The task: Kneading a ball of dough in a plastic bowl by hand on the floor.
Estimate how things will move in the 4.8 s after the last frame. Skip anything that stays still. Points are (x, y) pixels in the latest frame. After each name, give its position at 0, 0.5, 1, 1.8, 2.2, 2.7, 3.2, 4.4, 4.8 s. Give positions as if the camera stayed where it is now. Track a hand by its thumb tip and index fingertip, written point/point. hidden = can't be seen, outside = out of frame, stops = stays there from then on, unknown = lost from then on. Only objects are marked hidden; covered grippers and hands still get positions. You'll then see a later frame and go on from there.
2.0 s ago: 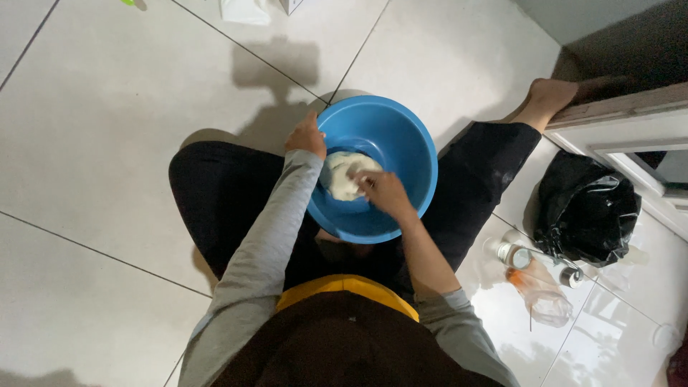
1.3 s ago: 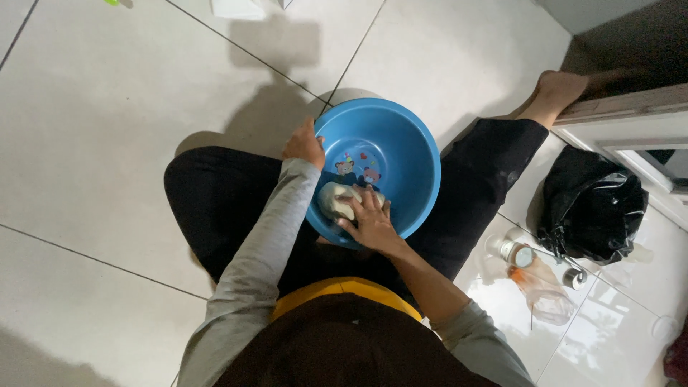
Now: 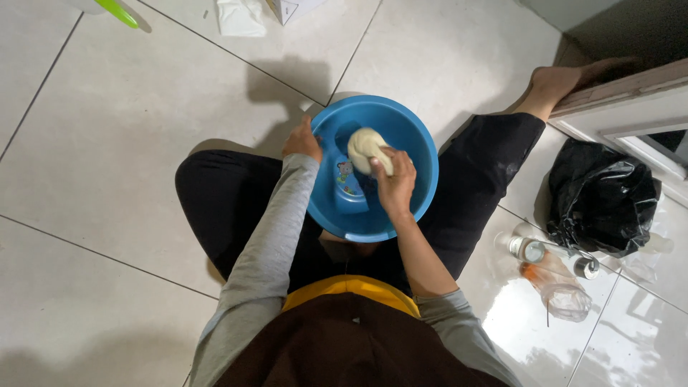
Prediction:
ball of white dough: (369, 151) (356, 157) (349, 178) (351, 181) (356, 192) (371, 178) (359, 156) (359, 194) (351, 183)
right hand: (372, 159)/(379, 149) (357, 180)/(364, 185) (351, 150)/(362, 169) (327, 161)/(335, 158) (327, 174)/(342, 169) (397, 154)/(391, 168) (344, 200)/(337, 178) (333, 208)/(350, 192) (322, 168)/(339, 163)

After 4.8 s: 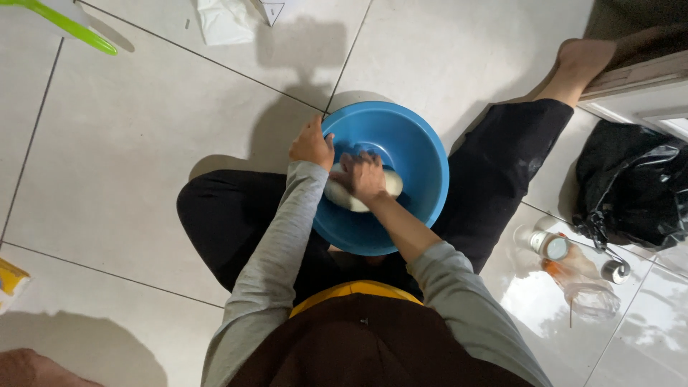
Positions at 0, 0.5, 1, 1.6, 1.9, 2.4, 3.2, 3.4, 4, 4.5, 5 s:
ball of white dough: (360, 189) (359, 188) (370, 209) (374, 172) (369, 173) (368, 203) (364, 181) (367, 201) (368, 174) (366, 174) (362, 194)
right hand: (329, 175)/(346, 168) (332, 162)/(347, 142) (360, 225)/(367, 198) (364, 222)/(358, 207) (373, 123)/(375, 129) (349, 234)/(348, 202) (345, 157)/(356, 160) (351, 194)/(361, 192) (375, 197)/(381, 162) (377, 189)/(371, 180) (385, 192)/(375, 187)

